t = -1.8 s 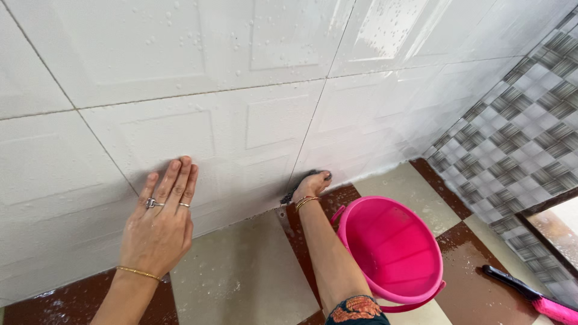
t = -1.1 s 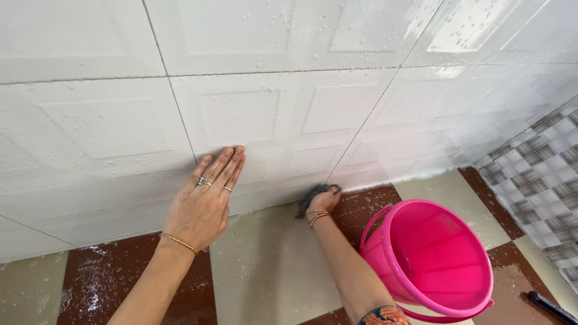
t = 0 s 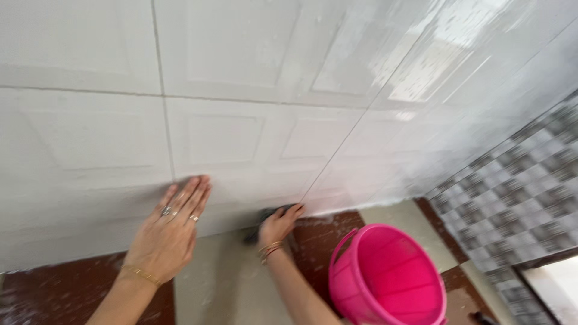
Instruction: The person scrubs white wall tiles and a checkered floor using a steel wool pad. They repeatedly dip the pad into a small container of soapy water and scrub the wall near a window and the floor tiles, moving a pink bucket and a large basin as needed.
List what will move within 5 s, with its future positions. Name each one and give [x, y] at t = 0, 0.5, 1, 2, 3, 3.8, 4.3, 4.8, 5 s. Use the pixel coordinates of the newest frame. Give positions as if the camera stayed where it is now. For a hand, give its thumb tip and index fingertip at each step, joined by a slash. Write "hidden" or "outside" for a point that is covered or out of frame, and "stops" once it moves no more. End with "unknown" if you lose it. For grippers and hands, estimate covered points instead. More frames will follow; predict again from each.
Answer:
dark grey steel wool pad: [271, 218] [274, 215] [267, 220] [259, 212] [267, 215] [274, 208] [286, 207] [282, 214] [277, 217]
left hand: [193, 228]/[210, 184] [200, 228]/[212, 185] [203, 223]/[212, 181] [186, 241]/[200, 202] [196, 228]/[206, 189] [193, 233]/[208, 196] [200, 234]/[215, 197] [203, 231]/[218, 193] [201, 236]/[215, 198]
right hand: [283, 205]/[302, 201] [290, 203]/[299, 199] [277, 219]/[290, 197] [269, 204]/[275, 192] [276, 210]/[289, 190] [286, 194]/[296, 192] [291, 191]/[301, 190] [287, 200]/[290, 198] [289, 201]/[291, 200]

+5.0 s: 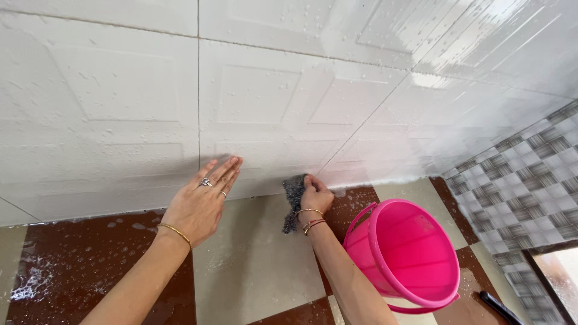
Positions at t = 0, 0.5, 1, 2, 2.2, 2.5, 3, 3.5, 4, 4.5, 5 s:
dark grey steel wool pad: [294, 193] [289, 192] [284, 189] [315, 172] [220, 185] [228, 204] [148, 208] [198, 202] [194, 204] [62, 228] [208, 226]
left hand: [223, 205]/[238, 167] [226, 201]/[238, 163] [228, 201]/[239, 160] [201, 194]/[229, 159] [186, 191]/[213, 154] [154, 205]/[181, 163] [124, 212]/[118, 176] [108, 239]/[92, 215] [91, 251]/[64, 230] [40, 268]/outside [36, 264]/[13, 249]
right hand: [308, 177]/[310, 177] [300, 178]/[302, 176] [297, 174]/[299, 173] [327, 171]/[331, 171] [235, 176]/[244, 175] [232, 212]/[227, 194] [142, 211]/[149, 199] [200, 202]/[200, 185] [198, 200]/[201, 189] [52, 232]/[49, 207] [204, 228]/[219, 209]

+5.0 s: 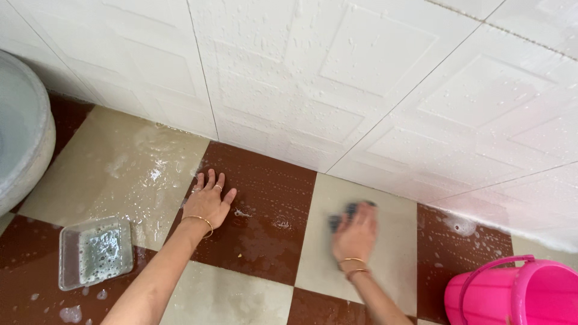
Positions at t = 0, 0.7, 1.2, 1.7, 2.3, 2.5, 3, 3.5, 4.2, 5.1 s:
dark grey steel wool pad: [349, 216] [287, 218] hidden hidden hidden outside hidden hidden hidden hidden
left hand: [232, 191]/[220, 174] [157, 234]/[116, 197] unknown
right hand: [345, 216]/[362, 205] [283, 214]/[294, 198] [153, 218]/[162, 168] [349, 154]/[350, 95] unknown

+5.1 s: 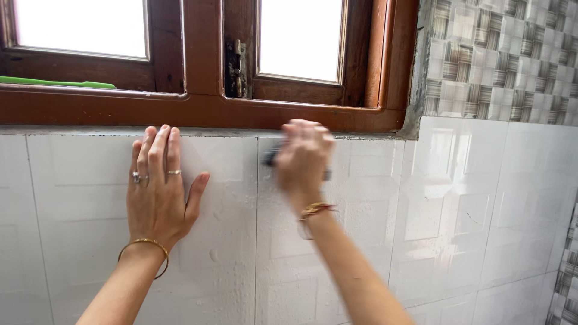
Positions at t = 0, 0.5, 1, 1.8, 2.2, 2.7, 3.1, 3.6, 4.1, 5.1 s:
dark grey steel wool pad: [291, 155] [316, 151] [184, 156] [249, 160] [238, 168] [271, 163] [46, 182] [195, 193] [162, 182] [197, 267]
left hand: [208, 172]/[175, 131] [165, 195]/[129, 151] [126, 164]/[110, 125] [116, 162]/[116, 135] [72, 168]/[79, 136] [67, 164]/[74, 140] outside [30, 195]/outside [11, 270]/[35, 214] [91, 293]/[81, 258]
right hand: [291, 133]/[289, 123] [305, 124]/[309, 130] [166, 117]/[176, 112] [250, 128]/[250, 130] [221, 135]/[227, 135] [270, 136]/[273, 136] outside/[5, 127] [171, 194]/[179, 157] [134, 193]/[118, 159] [178, 289]/[146, 278]

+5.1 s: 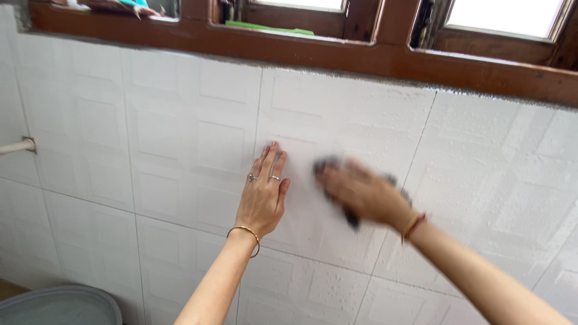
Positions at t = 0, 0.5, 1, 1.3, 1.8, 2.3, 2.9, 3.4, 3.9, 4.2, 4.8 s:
dark grey steel wool pad: [354, 188] [318, 249] [303, 93] [281, 216] [285, 210] [270, 109] [315, 95] [325, 91] [284, 83] [343, 107] [251, 112]
left hand: [286, 177]/[282, 152] [271, 196]/[257, 172] [248, 193]/[240, 174] [197, 195]/[213, 180] [194, 194]/[211, 180] [235, 189]/[230, 165] [268, 137]/[237, 39] [254, 133]/[224, 41] [262, 130]/[234, 36] [262, 128]/[236, 46] [216, 130]/[197, 76]
right hand: [335, 199]/[317, 182] [297, 253]/[278, 241] [280, 111]/[271, 83] [265, 221]/[242, 212] [263, 213]/[241, 202] [242, 124]/[226, 96] [285, 84]/[290, 48] [299, 65]/[316, 57] [260, 46]/[273, 43] [322, 72]/[341, 58] [225, 101]/[228, 72]

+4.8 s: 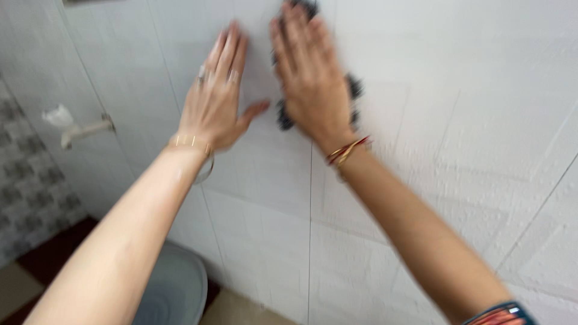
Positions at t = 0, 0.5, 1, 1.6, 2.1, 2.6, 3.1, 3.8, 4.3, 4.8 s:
dark grey steel wool pad: [312, 70] [318, 175] [368, 70] [291, 169] [287, 213] [291, 114] outside outside [267, 188] [275, 51]
left hand: [270, 99]/[242, 30] [284, 143]/[276, 99] [299, 150]/[301, 106] [269, 149]/[269, 102] [242, 136]/[236, 96] [245, 143]/[242, 106] [289, 315]/[296, 305] outside [237, 195]/[248, 157] [242, 159]/[232, 122]
right hand: [277, 59]/[279, 18] [299, 171]/[306, 146] [345, 68]/[361, 23] [280, 163]/[288, 135] [272, 204]/[274, 179] [278, 116]/[282, 86] outside outside [257, 187]/[250, 164] [265, 41]/outside

